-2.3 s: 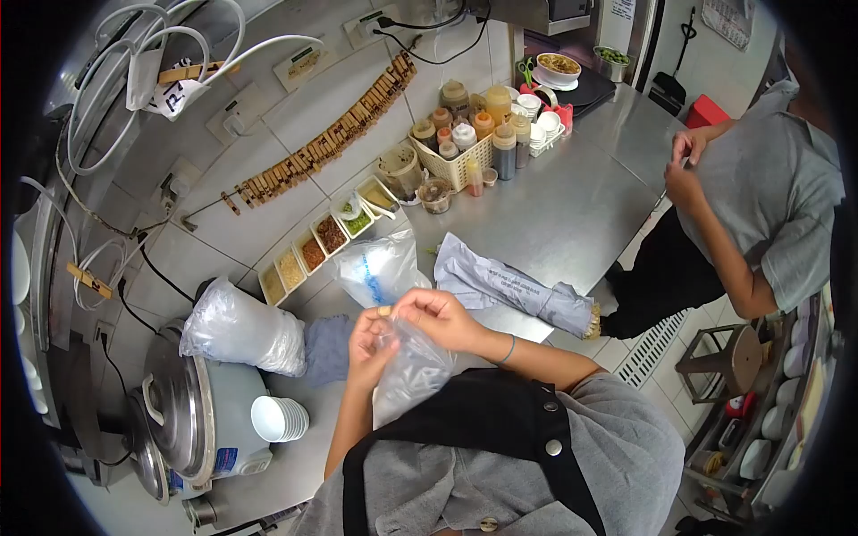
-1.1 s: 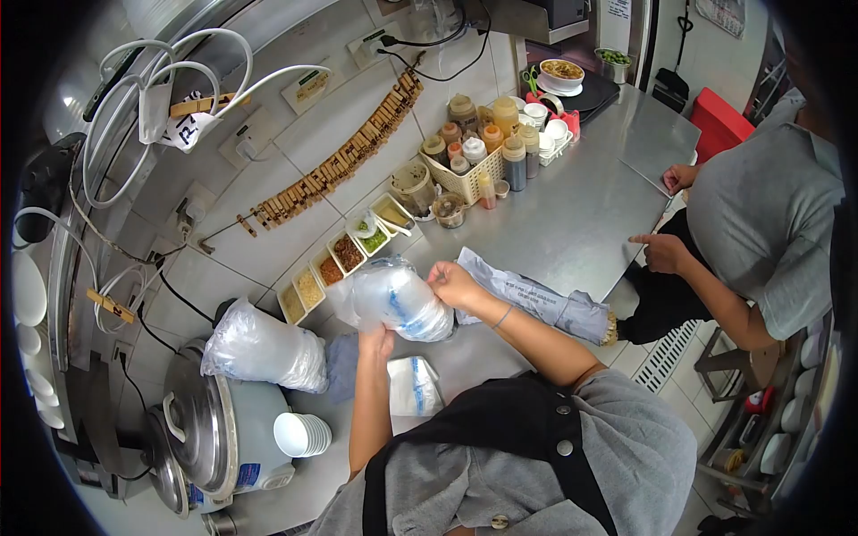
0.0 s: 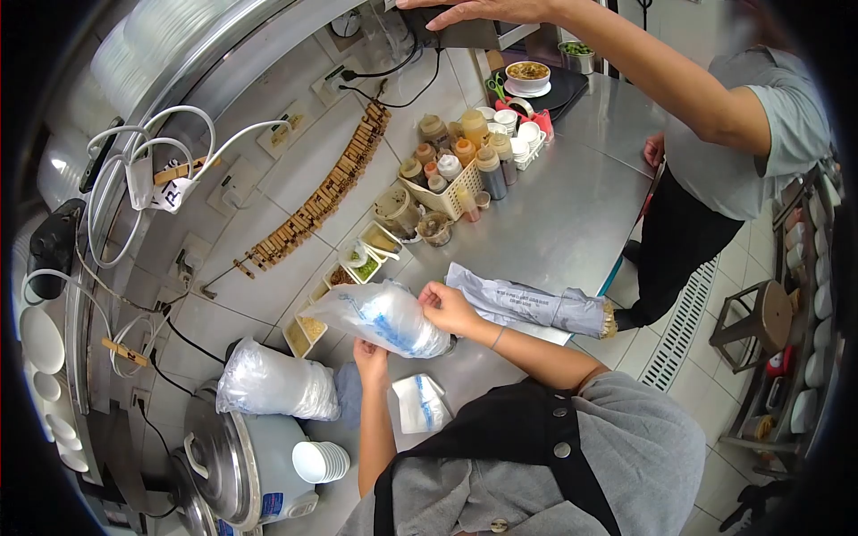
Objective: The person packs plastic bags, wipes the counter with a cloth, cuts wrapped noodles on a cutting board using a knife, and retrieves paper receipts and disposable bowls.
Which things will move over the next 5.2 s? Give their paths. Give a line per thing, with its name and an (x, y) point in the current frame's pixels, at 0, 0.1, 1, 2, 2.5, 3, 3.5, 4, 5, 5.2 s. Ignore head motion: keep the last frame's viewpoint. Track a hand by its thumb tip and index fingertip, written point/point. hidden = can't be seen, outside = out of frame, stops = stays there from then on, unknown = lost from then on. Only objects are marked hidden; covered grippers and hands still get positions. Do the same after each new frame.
clear plastic bag: (369, 314) (368, 314) (376, 311) (370, 294) stops
left hand: (386, 333)/(371, 321) (385, 332)/(373, 321) (377, 334)/(374, 317) (430, 402)/(389, 395) (431, 401)/(390, 396) (429, 403)/(391, 400) stops
right hand: (421, 306)/(422, 300) (421, 304)/(423, 301) (406, 347)/(404, 295) (438, 403)/(434, 394) (487, 13)/(486, 10) outside unknown

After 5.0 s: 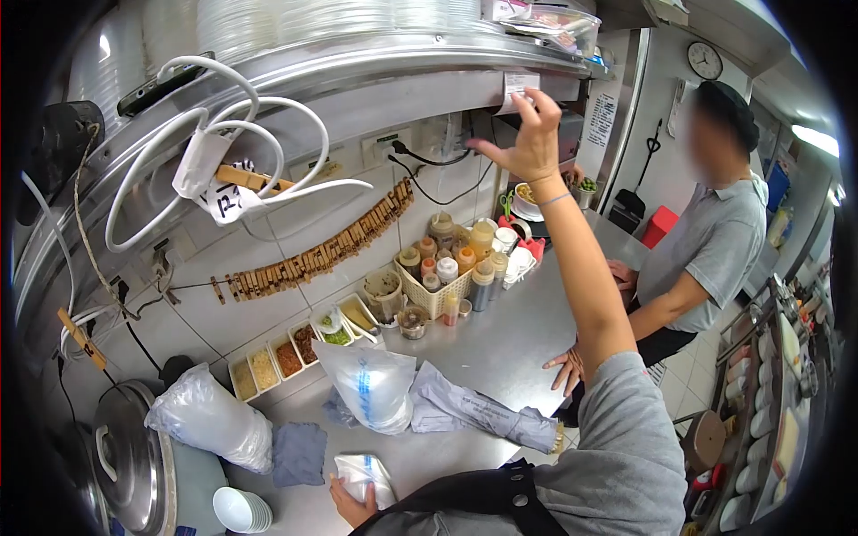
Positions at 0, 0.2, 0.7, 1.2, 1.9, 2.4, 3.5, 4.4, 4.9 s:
clear plastic bag: hidden hidden hidden hidden hidden hidden (362, 467) (374, 473) (384, 466)
white paper receipt: (517, 91) (523, 96) (556, 102) hidden hidden hidden hidden hidden hidden
left hand: (371, 485)/(333, 473) (371, 484)/(333, 472) (368, 482)/(335, 471) (373, 469)/(343, 458) (367, 478)/(324, 458) (354, 469)/(335, 452) (362, 474)/(329, 456) (363, 449)/(333, 424) (378, 445)/(349, 415)
right hand: (474, 137)/(514, 91) (528, 113)/(517, 87) (546, 115)/(564, 88) (404, 484)/(382, 472) (379, 476)/(370, 454) (368, 477)/(358, 458) (387, 465)/(379, 460) (390, 424)/(390, 426) (387, 428)/(389, 430)

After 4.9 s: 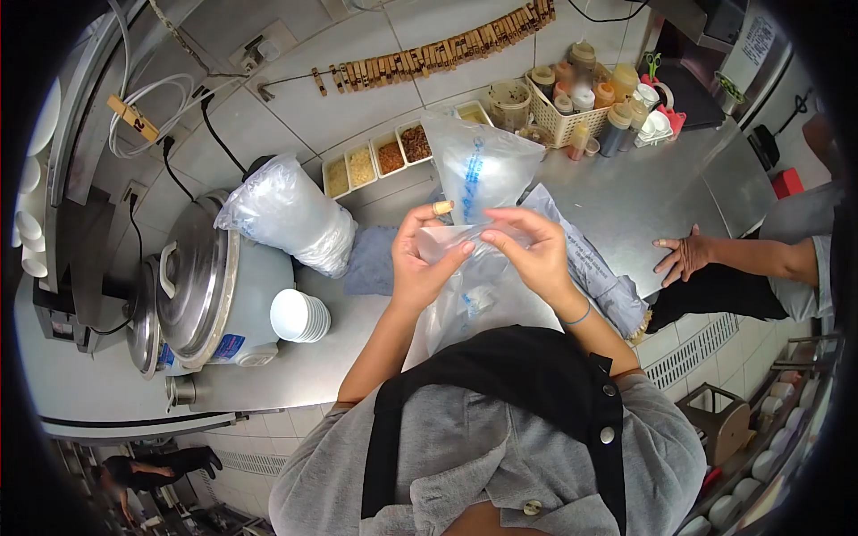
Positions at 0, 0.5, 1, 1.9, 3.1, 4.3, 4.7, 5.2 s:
clear plastic bag: (469, 275) (483, 251) (476, 258) (475, 260) (465, 219) (481, 190) (478, 202) (466, 180)
left hand: (470, 247)/(447, 203) (448, 239)/(441, 195) (414, 192)/(420, 180) (404, 208)/(410, 204) (455, 141)/(441, 130) (431, 172)/(427, 149) (439, 175)/(426, 149) (454, 200)/(448, 181)
right hand: (488, 227)/(488, 231) (532, 193)/(534, 203) (531, 211)/(536, 216) (527, 221)/(531, 218) (525, 149)/(531, 153) (518, 187)/(521, 176) (512, 189)/(522, 171) (503, 193)/(511, 178)

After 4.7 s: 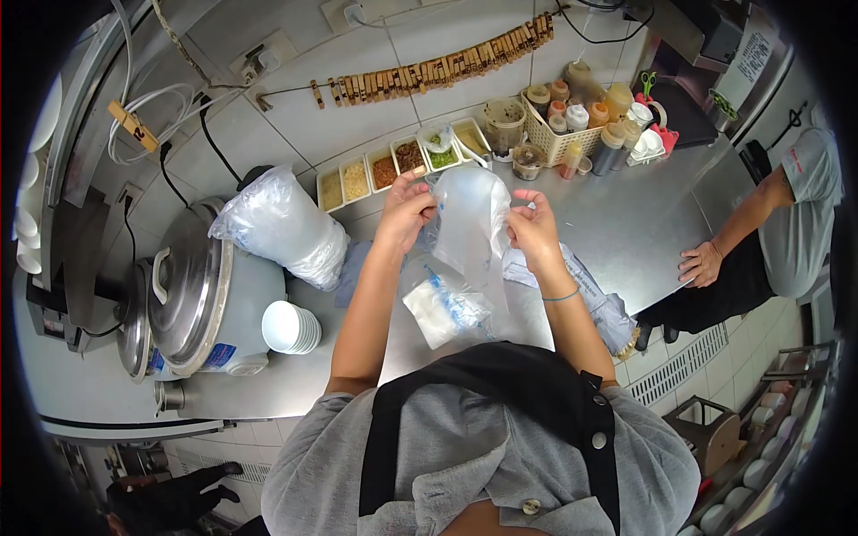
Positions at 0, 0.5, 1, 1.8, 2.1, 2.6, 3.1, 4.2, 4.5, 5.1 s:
clear plastic bag: (471, 221) (459, 199) (484, 200) (489, 197) (486, 197) (484, 191) (486, 184) (482, 192) stops
clear plastic bag: hidden hidden hidden hidden hidden hidden hidden hidden (461, 294) (486, 293)
left hand: (433, 194)/(422, 167) (447, 219)/(441, 198) (441, 215)/(434, 200) (444, 208)/(436, 191) (442, 203)/(434, 192) (450, 223)/(438, 204) (466, 231)/(461, 218) (474, 219)/(447, 187) (428, 273)/(397, 250) (483, 280)/(471, 239)
right hand: (505, 209)/(515, 191) (495, 213)/(504, 198) (498, 222)/(502, 226) (512, 209)/(503, 207) (503, 216)/(504, 213) (496, 219)/(516, 199) (457, 209)/(475, 171) (476, 235)/(495, 184) (490, 295)/(503, 274) (506, 257)/(501, 249)

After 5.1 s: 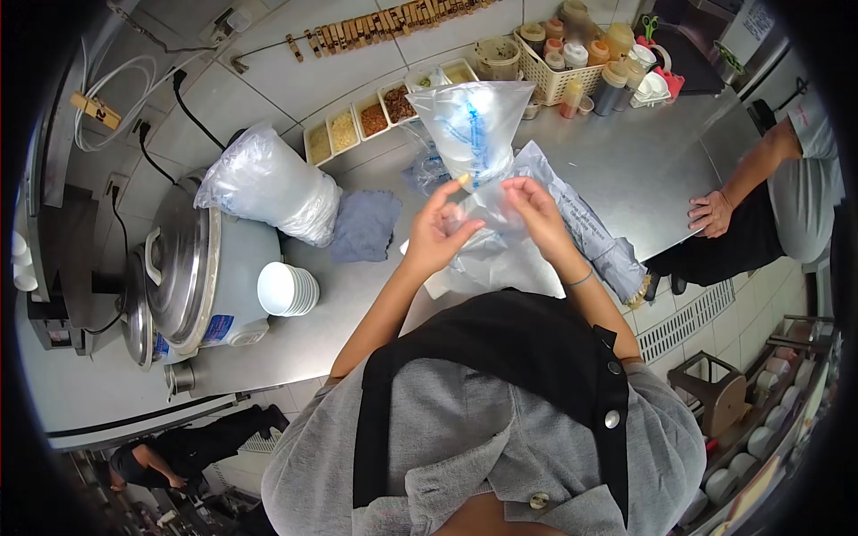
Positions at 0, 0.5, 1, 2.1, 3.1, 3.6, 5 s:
clear plastic bag: (485, 234) (473, 236) (488, 237) (468, 134) (458, 129) (462, 127) (470, 126)
left hand: (481, 221)/(465, 177) (479, 220)/(460, 169) (499, 217)/(488, 167) (432, 121)/(438, 106) (452, 174)/(416, 136) (486, 175)/(449, 130) unknown
right hand: (505, 195)/(500, 187) (502, 210)/(502, 212) (508, 195)/(496, 193) (487, 110)/(489, 118) (505, 156)/(507, 120) (461, 150)/(480, 109) (464, 160)/(488, 119)

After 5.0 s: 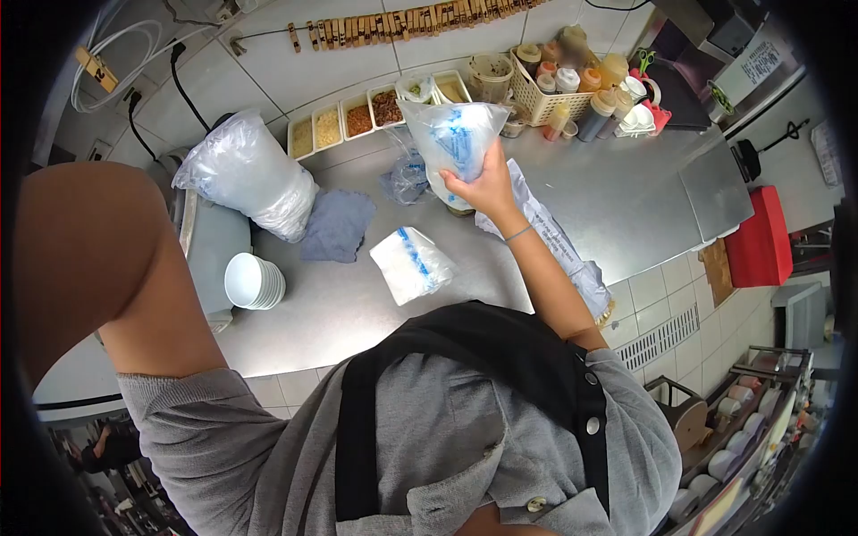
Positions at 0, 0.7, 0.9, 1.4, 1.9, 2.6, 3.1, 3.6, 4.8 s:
clear plastic bag: (454, 138) (454, 139) (455, 139) (457, 134) (466, 125) stops
clear plastic bag: hidden hidden hidden hidden hidden hidden hidden (423, 226) (446, 250)
upright stack of nested plastic bags with blue print: (454, 157) (456, 158) (456, 158) (457, 153) (466, 140) stops
right hand: (445, 171)/(473, 134) (446, 169)/(477, 129) (446, 171)/(474, 131) (448, 164)/(478, 130) (451, 159)/(500, 126) (387, 197)/(390, 194) (424, 256)/(420, 249) (449, 184)/(441, 188) (464, 189)/(473, 185)

